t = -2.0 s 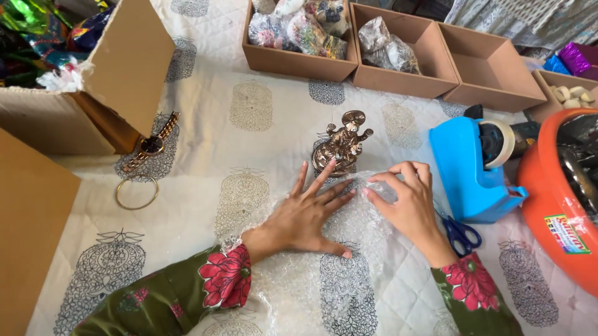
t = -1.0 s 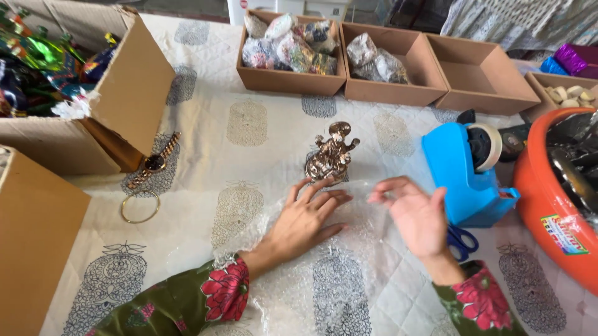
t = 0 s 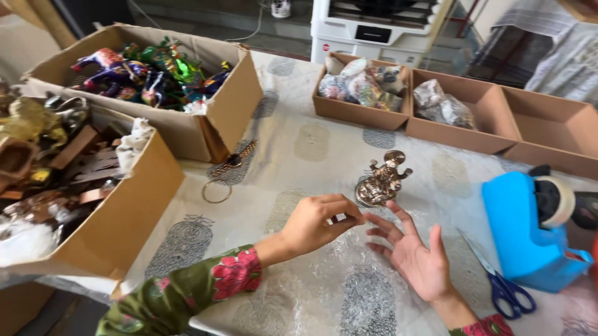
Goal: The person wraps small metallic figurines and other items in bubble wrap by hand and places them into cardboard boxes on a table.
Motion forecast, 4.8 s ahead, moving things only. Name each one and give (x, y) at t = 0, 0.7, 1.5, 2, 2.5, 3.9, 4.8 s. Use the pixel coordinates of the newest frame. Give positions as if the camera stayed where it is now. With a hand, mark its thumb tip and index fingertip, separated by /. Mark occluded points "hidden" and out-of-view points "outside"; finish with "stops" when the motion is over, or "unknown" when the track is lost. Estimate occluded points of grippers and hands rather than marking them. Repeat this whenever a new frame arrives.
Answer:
clear bubble wrap sheet: (341, 280) (341, 280) (341, 280) (374, 244) (361, 232) (357, 252) (355, 257)
small scrap of clear tape: (363, 219) (207, 112) hidden hidden hidden hidden hidden
left hand: (355, 221)/(358, 217) (207, 105)/(201, 97) (251, 90)/(258, 81) (361, 245)/(365, 205) (319, 186)/(318, 178) (354, 229)/(349, 217) (357, 241)/(368, 220)
right hand: (441, 223)/(384, 205) (425, 224)/(370, 218) (420, 232)/(370, 225) (403, 241)/(409, 212) (405, 244)/(416, 203) (375, 259)/(371, 223) (377, 260)/(371, 224)

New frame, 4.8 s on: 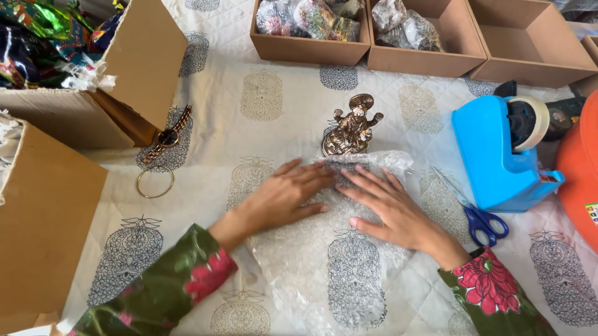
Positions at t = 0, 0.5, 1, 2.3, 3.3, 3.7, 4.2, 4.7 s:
clear bubble wrap sheet: (327, 238) (321, 229) (306, 232) (305, 184) (333, 167) (336, 159) (344, 162) (349, 164)
left hand: (328, 210)/(337, 183) (318, 202)/(323, 164) (303, 206)/(310, 172) (278, 156)/(274, 136) (284, 161)/(281, 122) (221, 107)/(230, 99) (317, 196)/(321, 162) (335, 237)/(327, 212)
right hand: (352, 224)/(341, 186) (380, 184)/(372, 164) (410, 163)/(412, 147) (419, 119)/(474, 98) (375, 217)/(367, 155) (328, 216)/(321, 169) (328, 219)/(325, 170) (346, 192)/(331, 166)

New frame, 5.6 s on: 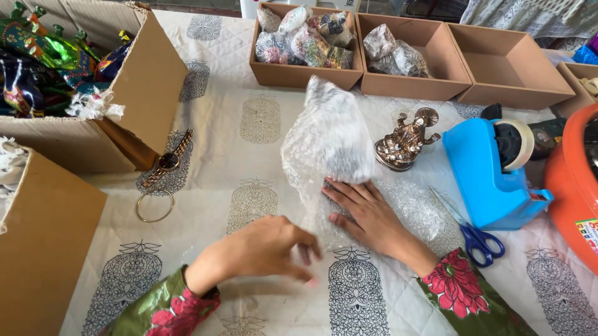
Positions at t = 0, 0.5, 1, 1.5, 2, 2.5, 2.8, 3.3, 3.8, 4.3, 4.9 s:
bronze deity figurine: (406, 140) (406, 140) (406, 140) (406, 140) (406, 140) (409, 144) (415, 152) (436, 152) (355, 209) (354, 205) (364, 208)
clear bubble wrap sheet: (346, 173) (337, 205) (343, 202) (334, 200) (336, 202) (335, 208) (336, 207) (337, 213) (337, 216) (336, 205) (336, 205)
left hand: (302, 285)/(312, 265) (309, 224)/(311, 181) (322, 217)/(309, 171) (280, 206)/(273, 172) (320, 230)/(304, 175) (308, 241)/(267, 228) (313, 238)/(283, 215) (312, 224)/(301, 203) (326, 186)/(310, 179) (329, 170)/(319, 152) (362, 239)/(336, 179)
right hand: (331, 219)/(323, 186) (334, 218)/(332, 191) (334, 217)/(327, 185) (334, 224)/(328, 189) (346, 224)/(342, 193) (409, 155)/(429, 137) (406, 158)/(436, 143) (435, 154)/(449, 149) (364, 209)/(373, 174) (359, 207)/(377, 183) (388, 199)/(383, 192)

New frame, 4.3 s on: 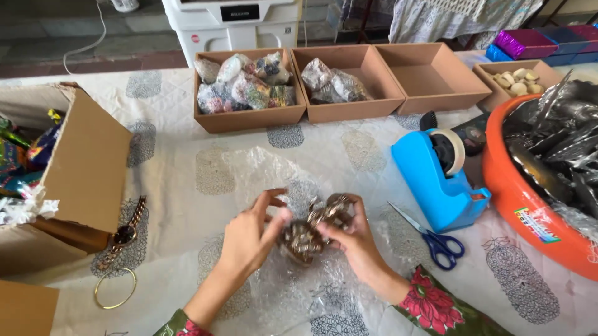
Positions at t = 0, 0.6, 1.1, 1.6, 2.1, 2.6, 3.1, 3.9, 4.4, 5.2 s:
bronze deity figurine: (316, 230) (324, 232) (331, 241) (319, 245) (309, 236) (300, 243) (296, 235) (287, 242) (290, 235) (290, 235)
clear bubble wrap sheet: (299, 233) (299, 233) (317, 254) (304, 247) (297, 250) (280, 256) (277, 253) (276, 255) (278, 254) (282, 256)
left hand: (282, 204)/(273, 185) (325, 265)/(291, 211) (299, 247)/(283, 208) (287, 223)/(287, 202) (280, 225)/(279, 207) (293, 276)/(281, 221) (299, 269)/(273, 229) (308, 308)/(311, 282) (305, 322)/(306, 302) (293, 325)/(313, 303)
right hand: (320, 231)/(334, 203) (345, 218)/(341, 211) (354, 228)/(348, 224) (340, 237)/(329, 217) (334, 232)/(325, 216) (324, 240)/(326, 203) (324, 250)/(314, 214) (311, 249)/(307, 226) (317, 276)/(318, 264) (331, 285)/(330, 279)

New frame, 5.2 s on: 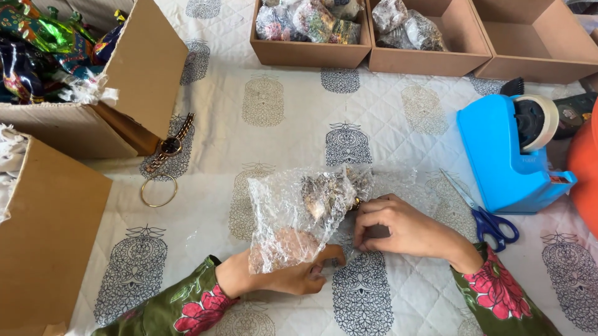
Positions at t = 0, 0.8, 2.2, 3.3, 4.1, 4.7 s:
bronze deity figurine: (331, 194) (331, 194) (335, 200) (337, 202) (339, 235) (327, 218)
clear bubble wrap sheet: (318, 213) (316, 199) (318, 196) (325, 199) (344, 226) (353, 219)
left hand: (320, 279)/(343, 263) (310, 232)/(324, 220) (307, 184)/(302, 175) (333, 220)/(324, 191) (326, 214)/(311, 222) (322, 189)/(324, 199)
right hand: (364, 251)/(364, 245) (369, 211)/(371, 203) (355, 208)/(350, 186) (357, 196)/(351, 169) (365, 210)/(345, 190) (430, 214)/(365, 202)

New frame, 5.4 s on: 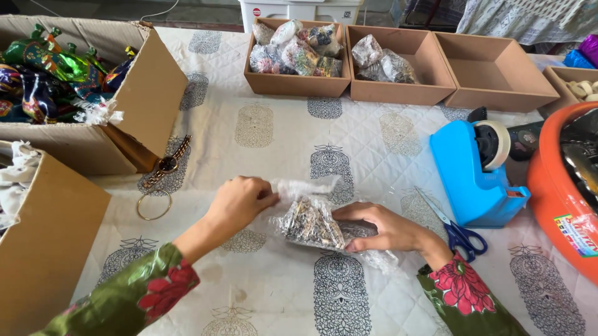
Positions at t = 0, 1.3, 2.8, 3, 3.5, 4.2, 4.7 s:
bronze deity figurine: (311, 225) (333, 208) (321, 214) (316, 217) (315, 213) (323, 211) (324, 199)
clear bubble wrap sheet: (322, 222) (327, 196) (319, 207) (307, 212) (305, 207) (317, 210) (314, 194)
left hand: (279, 204)/(272, 206) (322, 233)/(330, 176) (306, 230)/(304, 193) (307, 187)/(310, 173) (311, 160)/(296, 158) (316, 228)/(318, 208) (298, 219)/(315, 206)
right hand: (350, 252)/(334, 218) (344, 247)/(341, 195) (329, 241)/(331, 185) (329, 244)/(325, 195) (331, 232)/(323, 203) (335, 229)/(338, 199) (357, 211)/(356, 204)

